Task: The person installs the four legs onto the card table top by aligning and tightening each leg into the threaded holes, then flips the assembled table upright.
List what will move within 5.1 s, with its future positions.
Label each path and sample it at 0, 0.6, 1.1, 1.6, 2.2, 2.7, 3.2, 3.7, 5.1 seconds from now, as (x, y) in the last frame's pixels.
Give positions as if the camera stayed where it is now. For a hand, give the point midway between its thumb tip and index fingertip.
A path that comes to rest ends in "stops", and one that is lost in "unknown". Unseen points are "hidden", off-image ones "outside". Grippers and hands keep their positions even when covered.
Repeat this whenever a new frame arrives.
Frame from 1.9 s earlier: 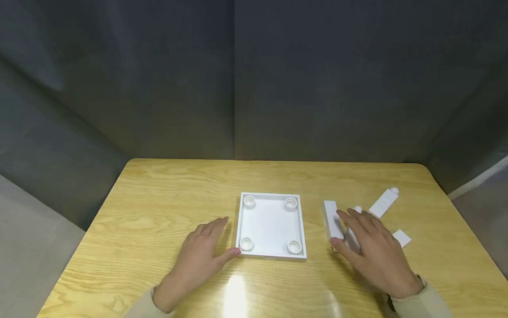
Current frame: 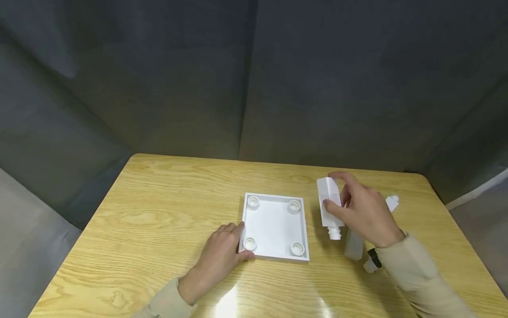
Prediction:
white square table leg with threaded end: (330, 206) (309, 190) (299, 186) (294, 185) (288, 183) (283, 182) (278, 179) (272, 178) (259, 179)
right hand: (333, 188) (316, 175) (307, 173) (302, 173) (297, 171) (293, 170) (288, 169) (283, 169) (269, 172)

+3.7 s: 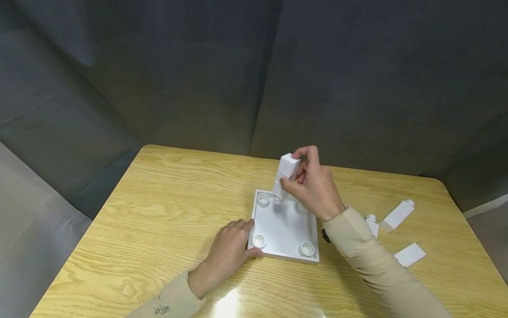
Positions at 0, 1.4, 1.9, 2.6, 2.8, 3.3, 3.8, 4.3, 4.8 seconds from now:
white square table leg with threaded end: (285, 177) (271, 177) (269, 179) (267, 181) (266, 182) stops
right hand: (296, 168) (282, 170) (280, 172) (277, 175) (276, 176) (275, 179) (274, 179) (276, 177) (271, 174)

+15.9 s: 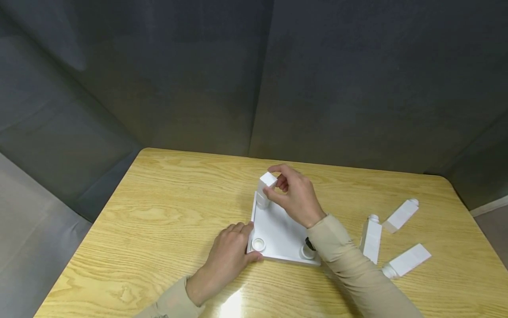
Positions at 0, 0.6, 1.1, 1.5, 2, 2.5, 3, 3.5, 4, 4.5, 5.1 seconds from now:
right hand: (274, 180) (273, 180) (277, 180) (276, 181) (276, 182) (276, 183) (277, 183) (295, 188) (316, 193) (333, 200) (365, 204)

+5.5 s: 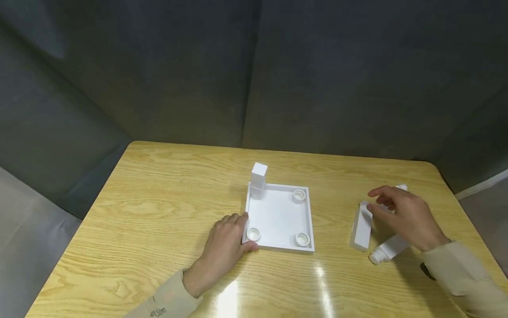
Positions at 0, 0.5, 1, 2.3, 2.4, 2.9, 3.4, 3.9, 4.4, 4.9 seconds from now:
white square table leg with threaded end: (362, 227) (362, 227) (363, 225) (354, 203) (351, 199) (337, 185) (329, 177) (319, 175) (311, 179) (309, 181)
right hand: (371, 200) (369, 213) (366, 218) (363, 202) (359, 199) (344, 189) (333, 186) (319, 183) (313, 185) (312, 187)

